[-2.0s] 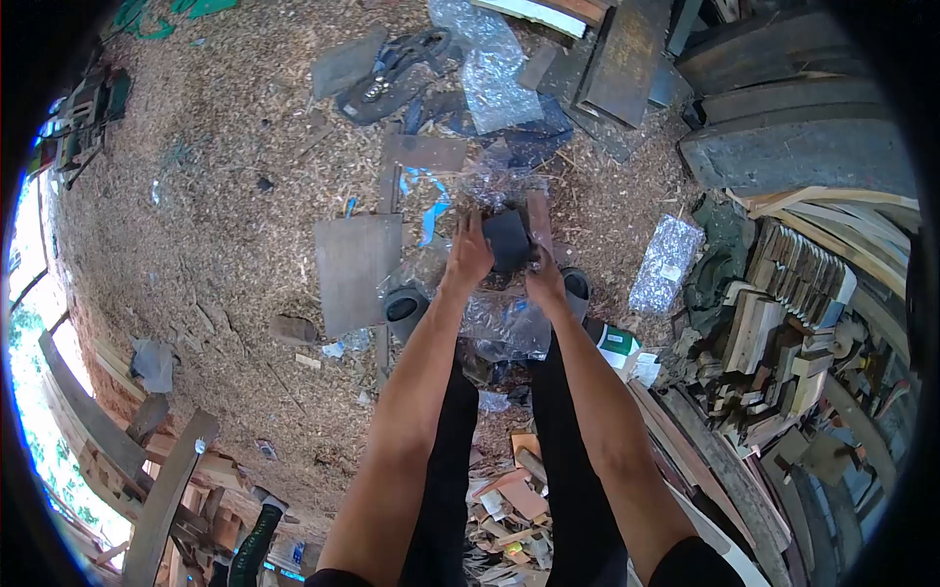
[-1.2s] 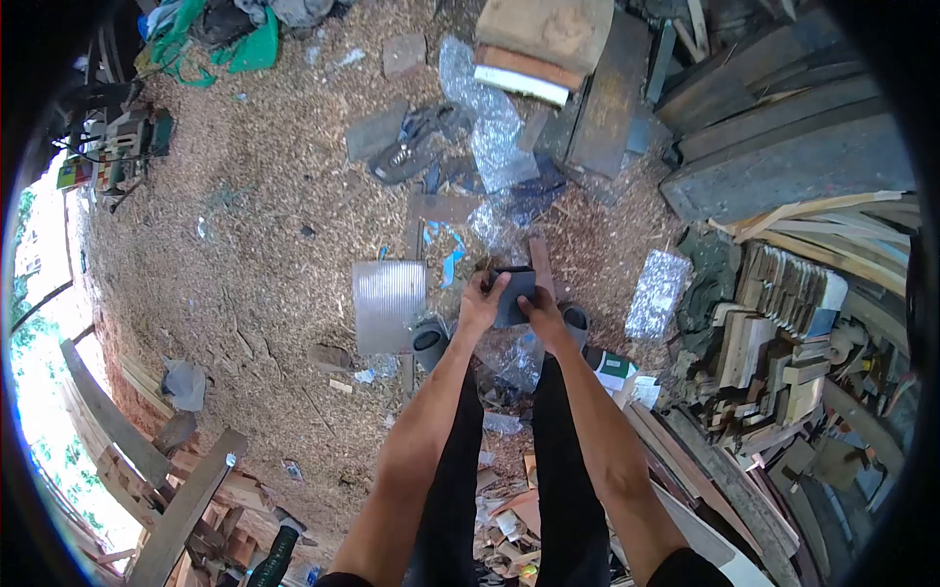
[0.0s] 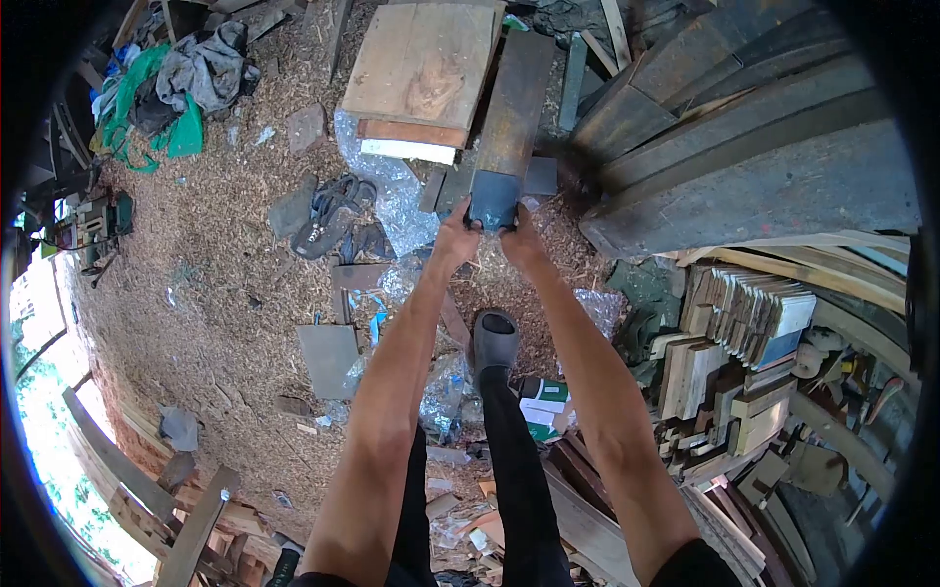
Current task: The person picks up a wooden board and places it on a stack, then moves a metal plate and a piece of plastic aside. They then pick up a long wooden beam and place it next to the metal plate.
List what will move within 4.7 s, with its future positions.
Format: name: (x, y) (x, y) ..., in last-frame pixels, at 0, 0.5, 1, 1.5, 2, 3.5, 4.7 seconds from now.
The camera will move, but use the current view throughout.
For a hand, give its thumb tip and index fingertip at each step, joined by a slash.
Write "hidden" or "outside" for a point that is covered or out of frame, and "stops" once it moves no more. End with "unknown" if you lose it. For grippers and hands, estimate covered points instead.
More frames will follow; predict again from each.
small dark square block: (493, 200) (466, 208) hidden hidden hidden hidden hidden
left hand: (477, 222)/(467, 199) (393, 475)/(399, 471) (235, 582)/(236, 571) (247, 576)/(258, 571) (95, 513)/(97, 506) (64, 412)/(68, 411) (40, 362)/(43, 362)
right hand: (505, 229)/(521, 207) (525, 442)/(532, 427) (272, 579)/(281, 579) (133, 508)/(143, 507) (67, 355)/(71, 348) (32, 333)/(34, 331) (30, 309)/(31, 309)

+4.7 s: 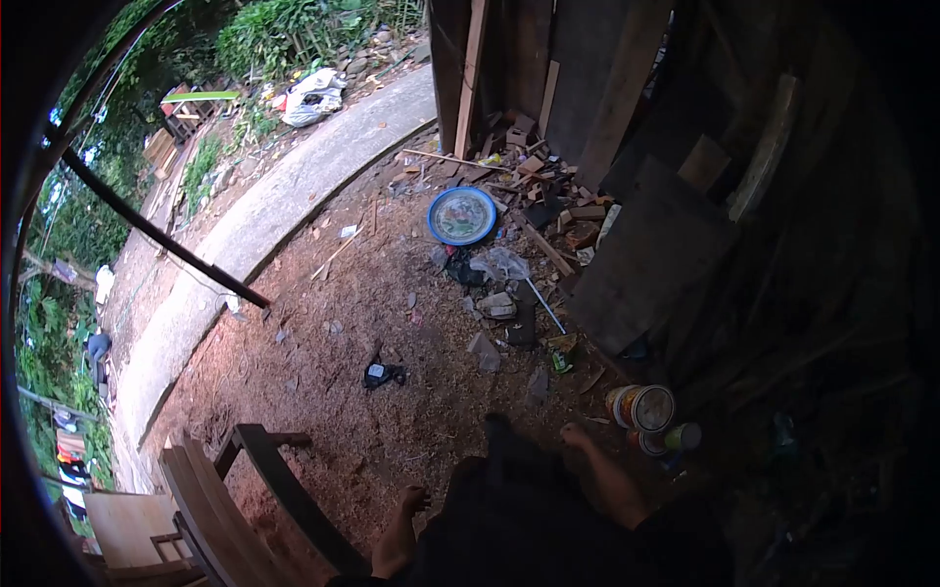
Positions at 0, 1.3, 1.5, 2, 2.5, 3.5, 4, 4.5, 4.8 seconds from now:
wide dark gray board: (646, 257) (646, 257) (648, 253) (640, 259) (632, 273) (640, 291) (664, 323) (649, 467) (649, 543)
left hand: (423, 488)/(425, 489) (625, 158)/(622, 167) (654, 151)/(645, 158) (653, 155)/(648, 160) (641, 165)/(641, 170) (645, 177)/(643, 175) (717, 198)/(713, 198) (746, 414)/(746, 406) (753, 520)/(754, 502)
right hand: (559, 431)/(558, 434) (733, 267)/(725, 272) (750, 237)/(744, 243) (743, 236)/(736, 246) (728, 256)/(722, 262) (726, 294)/(722, 300) (771, 377)/(756, 375) outside/(693, 578) outside

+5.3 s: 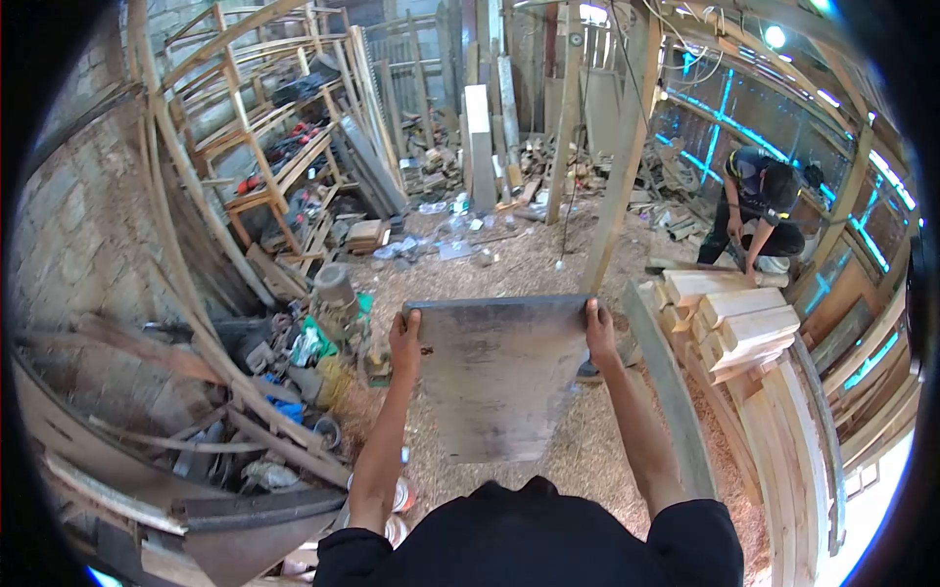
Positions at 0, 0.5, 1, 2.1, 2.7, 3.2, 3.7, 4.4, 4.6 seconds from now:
wide dark gray board: (498, 374) (490, 257) (484, 188) (490, 136) (492, 120) (493, 127) (485, 111) stops
left hand: (415, 311)/(415, 311) (430, 204)/(428, 212) (439, 155)/(436, 161) (462, 110)/(461, 115) (469, 100)/(468, 103) (470, 114)/(468, 116) (462, 98)/(461, 100) stops
right hand: (592, 299)/(582, 305) (554, 203)/(552, 214) (531, 146)/(527, 156) (520, 110)/(520, 116) (519, 100)/(520, 105) (515, 110)/(518, 116) (505, 95)/(505, 100) stops

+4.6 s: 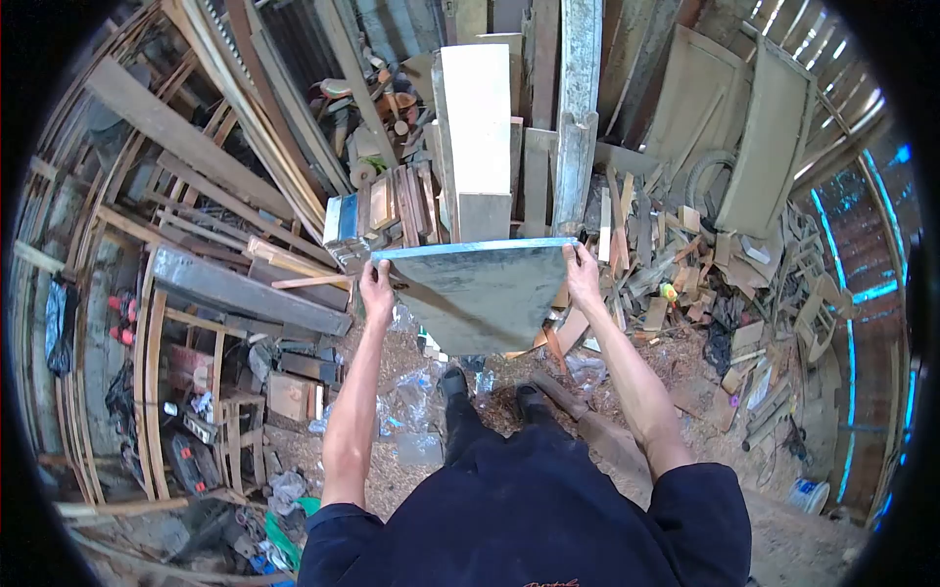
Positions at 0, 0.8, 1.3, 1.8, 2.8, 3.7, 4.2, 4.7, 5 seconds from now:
wide dark gray board: (477, 296) (489, 276) (499, 245) (501, 240) (491, 262) hidden hidden hidden hidden
left hand: (385, 259)/(385, 259) (419, 221)/(418, 220) (440, 187)/(438, 181) (453, 192)/(454, 183) (382, 448)/(387, 449) (476, 579)/(481, 575) outside outside outside
right hand: (566, 246)/(566, 244) (565, 222)/(570, 229) (555, 194)/(568, 184) (543, 193)/(557, 183) (546, 373)/(550, 373) (420, 505)/(425, 501) outside/(377, 584) outside outside

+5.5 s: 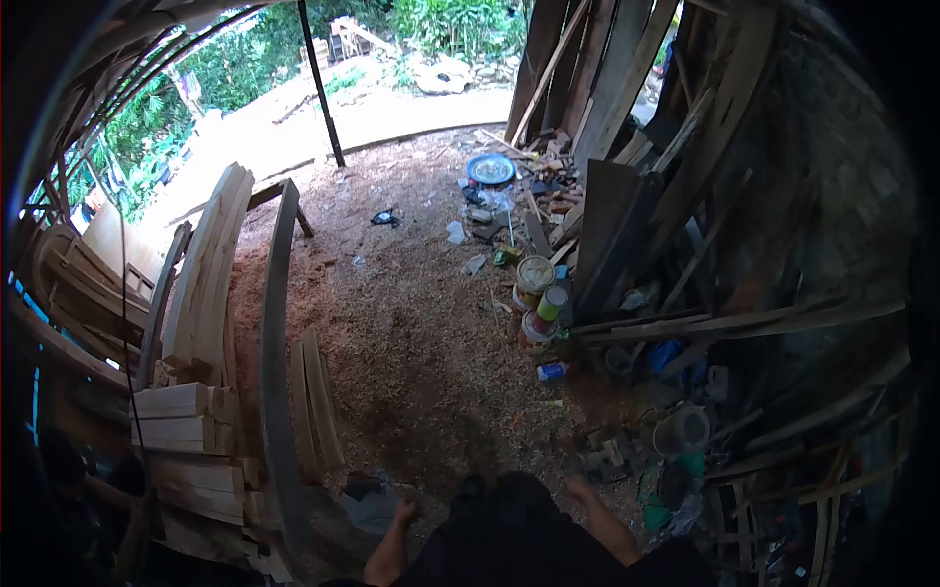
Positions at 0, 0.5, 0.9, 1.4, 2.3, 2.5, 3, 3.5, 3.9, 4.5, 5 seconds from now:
thick weathered wooden plank: (632, 153) (632, 153) (632, 153) (632, 153) (632, 153) (632, 153) (632, 153) (617, 144) (620, 141) (603, 128) (583, 129)
left hand: (416, 502)/(418, 500) (402, 407)/(403, 410) (403, 289)/(406, 293) (399, 243)/(400, 248) (457, 165)/(455, 170) (497, 146)/(495, 151) (570, 124)/(569, 129) (617, 113)/(618, 117) (632, 124)/(634, 126) (610, 118)/(613, 123) (583, 109)/(588, 113)
right hand: (563, 483)/(562, 485) (527, 409)/(526, 413) (507, 304)/(509, 308) (512, 315)/(514, 319) (518, 196)/(519, 202) (549, 179)/(551, 184) (614, 121)/(614, 125) (643, 131)/(650, 133) (644, 136)/(651, 135) (611, 114)/(621, 114) (586, 115)/(596, 118)

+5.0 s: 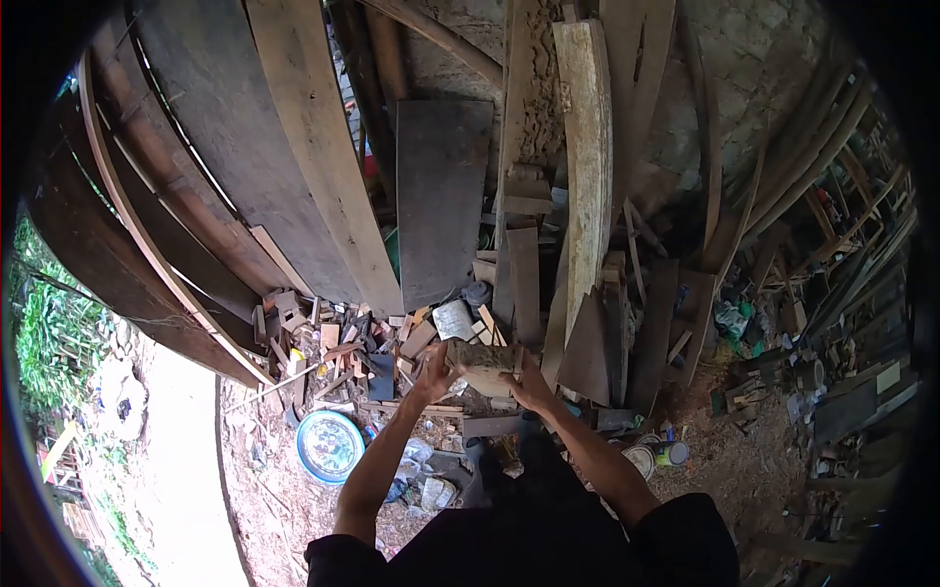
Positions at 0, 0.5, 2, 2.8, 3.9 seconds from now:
thick weathered wooden plank: (483, 368) (498, 389) (728, 543) (793, 521) (840, 469)
left hand: (465, 364)/(453, 344) (485, 404)/(468, 368) outside (842, 537)/(839, 529) unknown
right hand: (502, 373)/(514, 347) (516, 405)/(525, 381) outside unknown

